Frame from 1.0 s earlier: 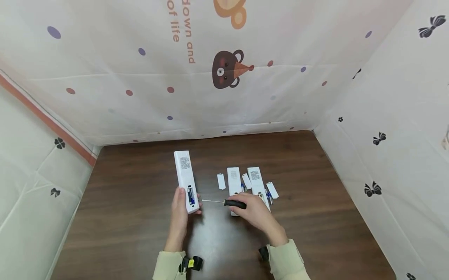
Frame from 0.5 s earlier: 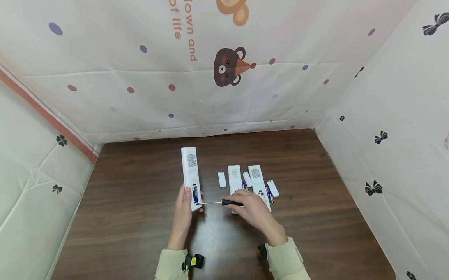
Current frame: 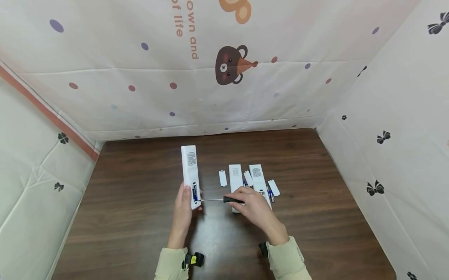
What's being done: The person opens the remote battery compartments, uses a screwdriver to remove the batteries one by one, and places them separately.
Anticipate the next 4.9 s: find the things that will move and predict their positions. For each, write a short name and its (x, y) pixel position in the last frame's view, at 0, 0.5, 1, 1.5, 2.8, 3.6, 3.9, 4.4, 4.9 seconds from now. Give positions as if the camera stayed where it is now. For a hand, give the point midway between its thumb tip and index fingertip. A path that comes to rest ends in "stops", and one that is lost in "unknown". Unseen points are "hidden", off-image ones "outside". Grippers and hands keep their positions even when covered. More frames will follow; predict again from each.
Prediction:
white remote control: (191, 177) (185, 178) (177, 182) (187, 186) (200, 191) (203, 197) (202, 196) (198, 190) (211, 174)
black-handled screwdriver: (222, 199) (215, 207) (212, 208) (215, 202) (220, 202) (222, 205) (223, 204) (234, 191) (248, 188)
blue battery: (194, 193) (190, 192) (186, 195) (195, 198) (203, 207) (203, 214) (203, 213) (205, 204) hidden
blue battery: (196, 193) (192, 192) (189, 195) (199, 198) (199, 207) (200, 215) (200, 214) (202, 206) hidden
left hand: (190, 184) (190, 189) (182, 191) (191, 195) (198, 200) (203, 201) (203, 200) (203, 195) (212, 184)
right hand: (228, 202) (216, 210) (213, 210) (216, 205) (221, 205) (221, 209) (222, 207) (234, 194) (251, 191)

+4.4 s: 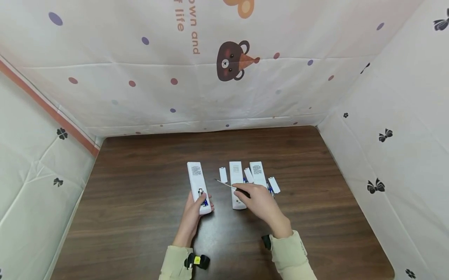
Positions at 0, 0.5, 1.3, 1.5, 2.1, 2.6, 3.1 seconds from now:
white remote control: (199, 187) (211, 171) (217, 165) (217, 164) (215, 165) (207, 176) (209, 184)
black-handled screwdriver: (234, 188) (249, 185) (260, 186) (260, 186) (257, 186) (262, 187) (277, 184)
blue battery: (206, 201) hidden hidden hidden (228, 175) stops
blue battery: (203, 203) hidden hidden hidden hidden (221, 186) (221, 186)
left hand: (203, 192) (213, 181) (217, 174) (218, 174) (217, 174) (208, 181) (208, 187)
right hand: (235, 191) (252, 189) (261, 188) (261, 188) (259, 190) (262, 189) (278, 187)

